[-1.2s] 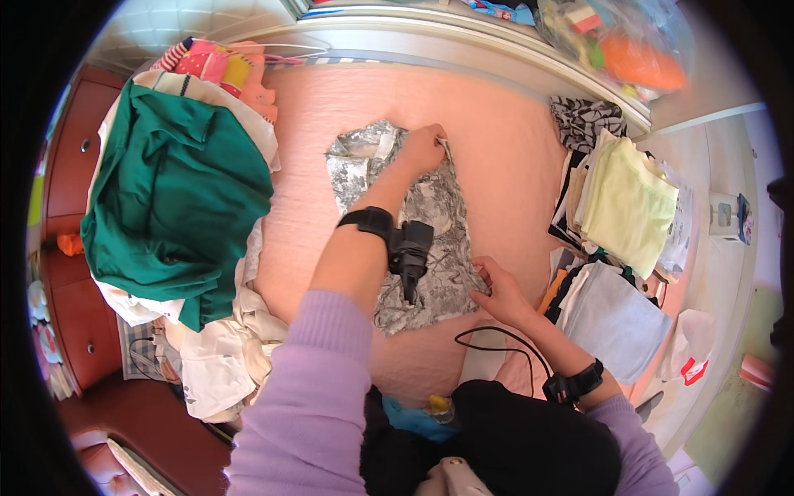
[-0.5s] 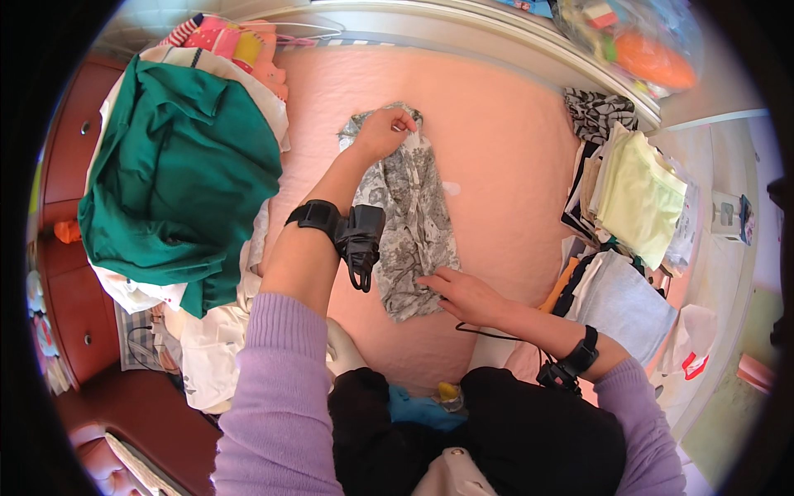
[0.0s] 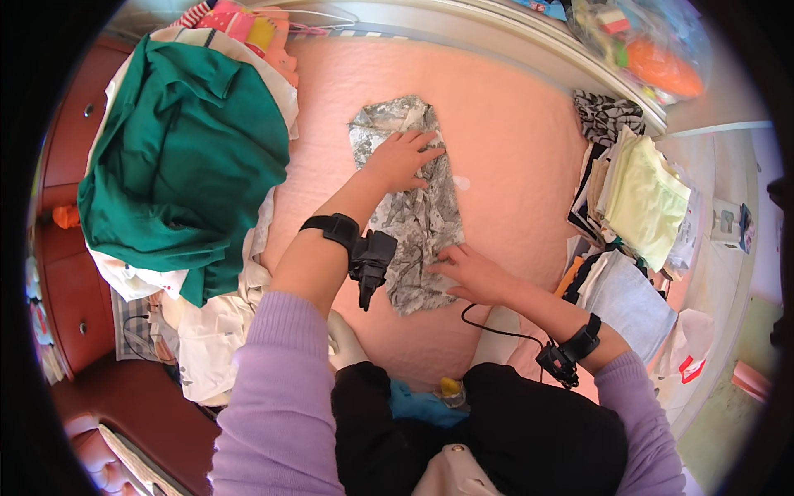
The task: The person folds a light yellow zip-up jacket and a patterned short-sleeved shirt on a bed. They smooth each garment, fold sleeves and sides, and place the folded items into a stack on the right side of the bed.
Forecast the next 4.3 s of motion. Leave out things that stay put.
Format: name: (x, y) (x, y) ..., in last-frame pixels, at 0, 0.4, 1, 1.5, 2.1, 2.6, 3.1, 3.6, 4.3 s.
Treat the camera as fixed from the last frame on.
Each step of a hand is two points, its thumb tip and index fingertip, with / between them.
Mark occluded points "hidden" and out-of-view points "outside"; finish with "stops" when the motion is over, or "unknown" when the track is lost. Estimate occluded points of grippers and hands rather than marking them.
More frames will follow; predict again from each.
small white scrap: (462, 184) (462, 184) (462, 184) (462, 184) (462, 184) (459, 180) (486, 153) (514, 131) (514, 131)
left hand: (423, 172)/(440, 148) (420, 223)/(442, 204) (408, 229)/(419, 231) (392, 236)/(429, 225) (383, 250)/(422, 234) (396, 244)/(424, 232) stops
right hand: (451, 289)/(432, 270) (454, 286)/(449, 277) (440, 286)/(455, 281) (466, 243)/(449, 233) (459, 233)/(437, 225) (470, 188)/(470, 176) (493, 155)/(488, 156) (461, 235)/(437, 229) (459, 239)/(439, 236)

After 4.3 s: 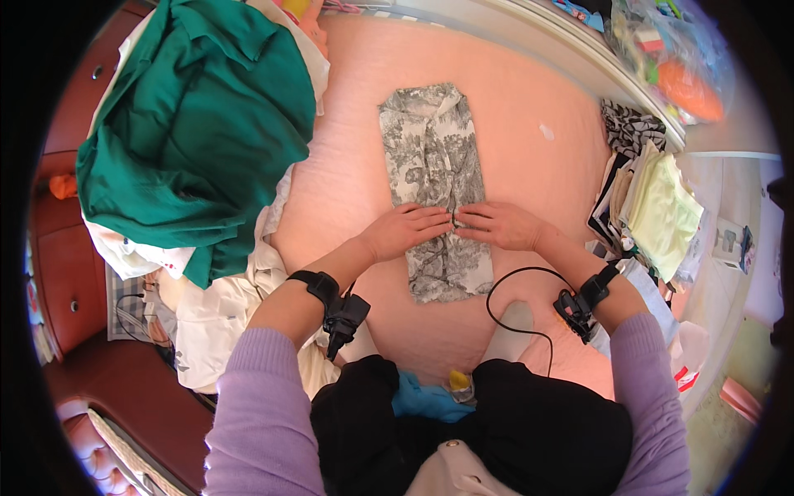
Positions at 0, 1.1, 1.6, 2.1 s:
grey and white patterned shirt: (435, 191) (429, 136) stops
left hand: (418, 236)/(451, 225) (402, 153)/(400, 136) (392, 139)/(390, 110) (388, 170)/(376, 161)
right hand: (482, 234)/(462, 229) (468, 151)/(470, 155) (465, 135)/(475, 107) (475, 154)/(487, 139)

